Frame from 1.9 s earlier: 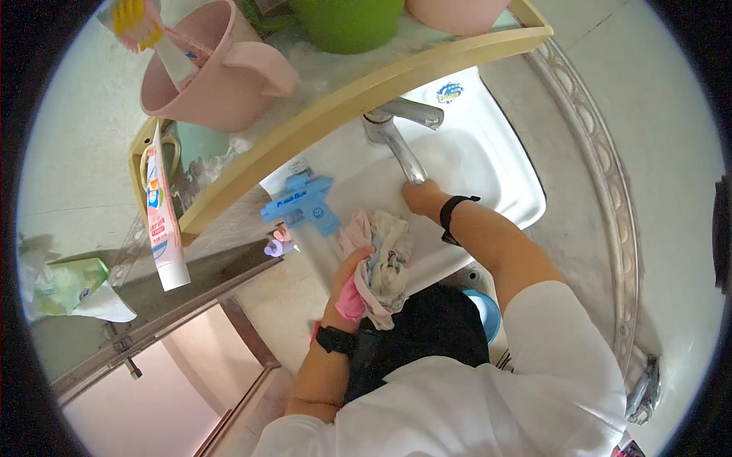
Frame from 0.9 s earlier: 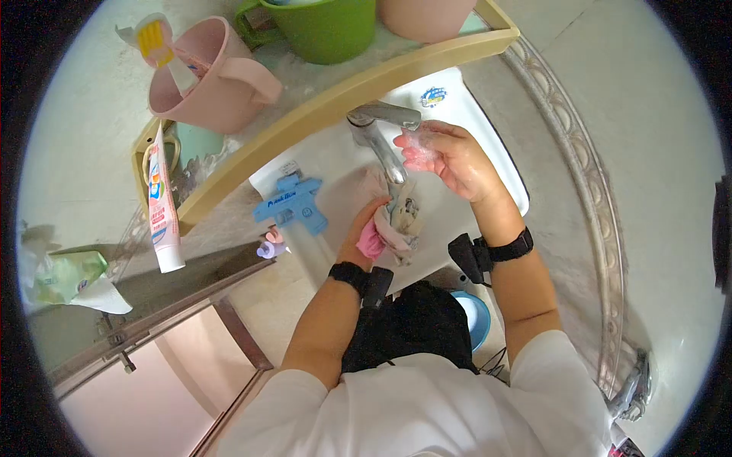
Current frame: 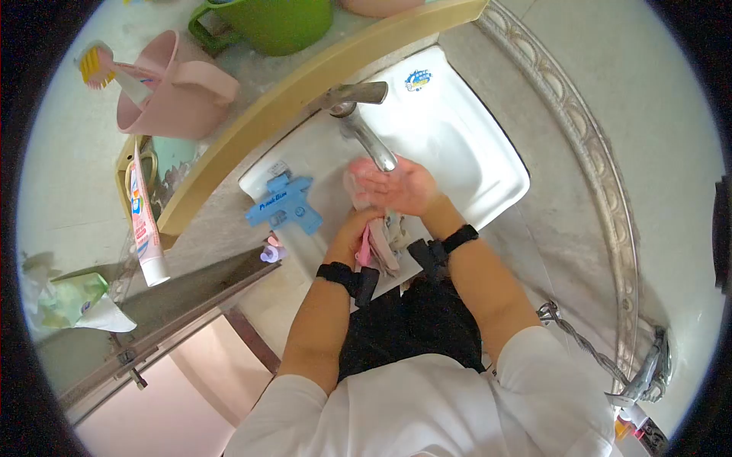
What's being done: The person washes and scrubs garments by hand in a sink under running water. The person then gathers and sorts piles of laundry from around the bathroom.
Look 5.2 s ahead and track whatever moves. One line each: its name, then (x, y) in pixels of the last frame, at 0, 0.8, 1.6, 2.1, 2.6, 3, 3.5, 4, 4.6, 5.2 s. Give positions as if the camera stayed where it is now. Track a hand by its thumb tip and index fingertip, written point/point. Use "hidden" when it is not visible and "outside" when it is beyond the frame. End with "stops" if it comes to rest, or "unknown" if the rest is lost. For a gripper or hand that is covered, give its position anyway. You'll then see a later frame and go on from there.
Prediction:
bunch of small pink and cream garments: (383, 238) (392, 217) (386, 225) (386, 207) (388, 211) (396, 201) (380, 207) (399, 212) (399, 211) (370, 220)
left hand: (383, 208)/(384, 202) (392, 202)/(400, 195) (376, 180)/(390, 186) (373, 182)/(377, 176) (370, 194)/(376, 190) (375, 176)/(387, 173) (355, 179)/(374, 180) (412, 212)/(411, 201) (407, 220)/(392, 196) (379, 239)/(365, 219)
right hand: (398, 149)/(366, 156) (406, 158)/(397, 156) (375, 183)/(384, 177) (401, 157)/(402, 164) (388, 153)/(382, 157) (416, 160)/(411, 155) (397, 160)/(387, 158) (395, 166)/(392, 166) (402, 167)/(398, 169) (394, 168)/(382, 162)

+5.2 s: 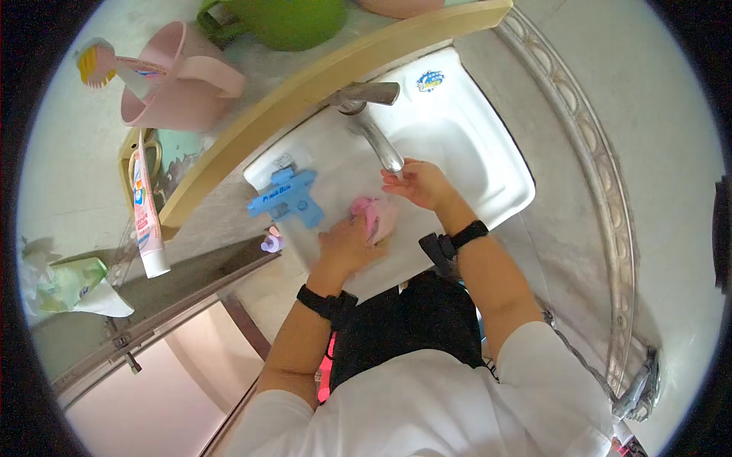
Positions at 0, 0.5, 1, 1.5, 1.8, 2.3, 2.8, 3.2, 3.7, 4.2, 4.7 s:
bunch of small pink and cream garments: (373, 219) (343, 206) stops
left hand: (381, 238)/(368, 218) (386, 156)/(403, 153) (393, 198)/(384, 184) (402, 200)/(390, 185) (392, 159)/(391, 160) (389, 153)/(408, 147) (378, 162)/(396, 155) (383, 159)/(402, 157) (371, 159)/(400, 156) (386, 159)/(406, 152) (388, 160)/(410, 154)
right hand: (401, 168)/(389, 162) (419, 154)/(402, 153) (392, 184)/(395, 176) (393, 184)/(394, 174) (397, 159)/(391, 161) (428, 154)/(401, 151) (416, 161)/(390, 157) (424, 161)/(401, 159) (418, 161)/(400, 156) (424, 161)/(405, 155) (425, 162)/(413, 155)

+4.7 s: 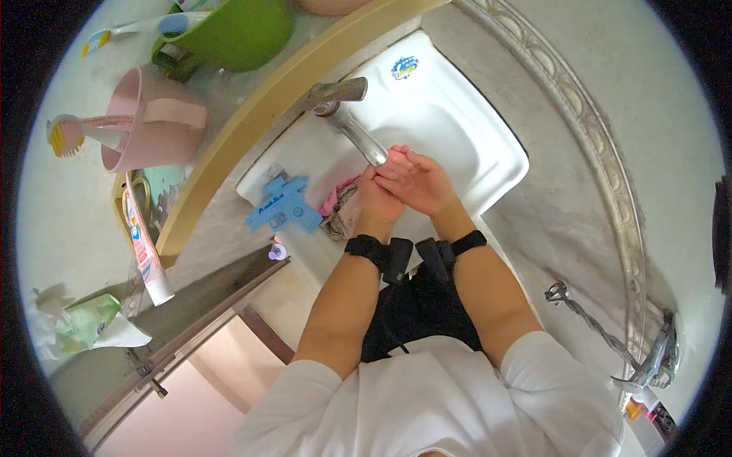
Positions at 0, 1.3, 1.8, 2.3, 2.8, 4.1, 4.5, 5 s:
left hand: (373, 153)/(394, 144) (373, 152)/(392, 144) (365, 158)/(383, 146) (365, 154)/(387, 145) (359, 166)/(377, 160) (462, 272)/(477, 227) (520, 415)/(536, 386) (535, 442)/(541, 421)
right hand: (409, 150)/(396, 145) (402, 147)/(383, 149) (424, 134)/(403, 132) (393, 111)/(370, 73) (397, 134)/(368, 87) (493, 377)/(512, 366) (502, 419)/(517, 417) (541, 445)/(546, 456)

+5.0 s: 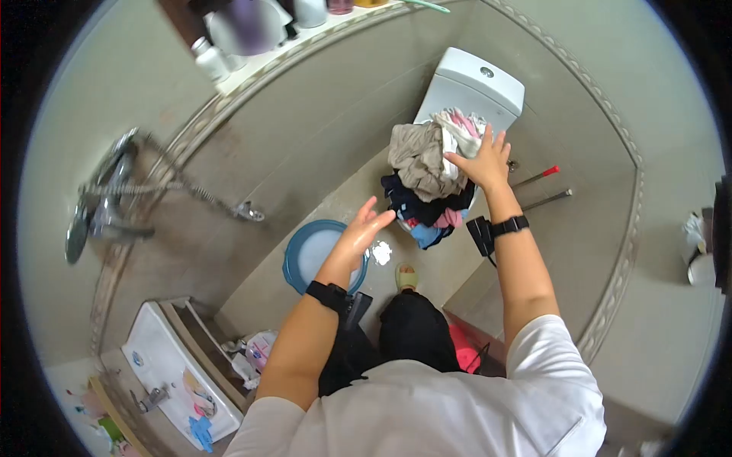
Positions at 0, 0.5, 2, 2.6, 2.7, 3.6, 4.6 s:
white garment with pink trim: (460, 135) (468, 121) (202, 421) (245, 360) stops
bundle of beige clothes: (421, 158) (421, 158) (421, 158) (421, 158) (433, 148) (441, 166) (401, 135)
left hand: (392, 208)/(374, 196) (442, 148)/(427, 149) (208, 403)/(197, 406) (267, 283)/(235, 266) (293, 255)/(263, 239) (443, 147)/(421, 157) (404, 223)/(352, 174)
right hand: (449, 158)/(490, 125) (478, 138)/(484, 119) (280, 310)/(278, 301) (400, 183)/(429, 148) (420, 161)/(451, 132) (472, 136)/(466, 146) (486, 114)/(449, 126)

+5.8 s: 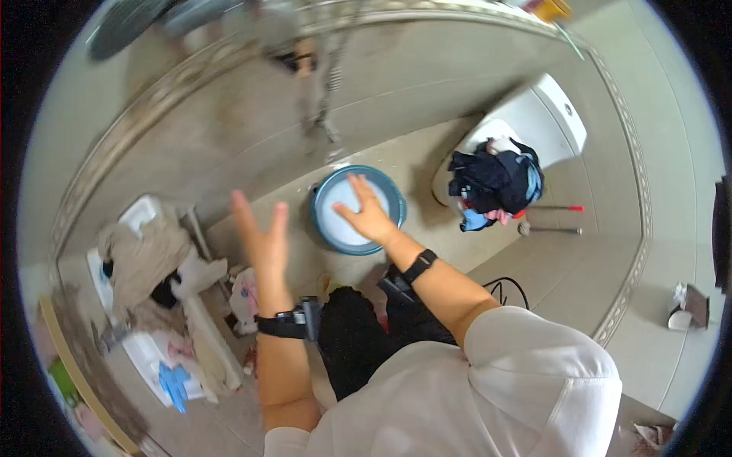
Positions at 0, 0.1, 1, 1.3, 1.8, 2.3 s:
bundle of navy clothes with light blue stripes: (496, 176) (496, 176) (514, 173) (507, 173) (249, 212) (112, 271)
left hand: (281, 204)/(236, 190) (411, 176)/(371, 153) (516, 173)/(505, 172) (503, 181)/(494, 176) (231, 305)/(201, 251) (102, 290)/(95, 301)
right hand: (335, 206)/(350, 172) (426, 179)/(448, 155) (538, 168)/(531, 163) (536, 181)/(534, 167) (334, 303)/(323, 155) (101, 275)/(94, 233)

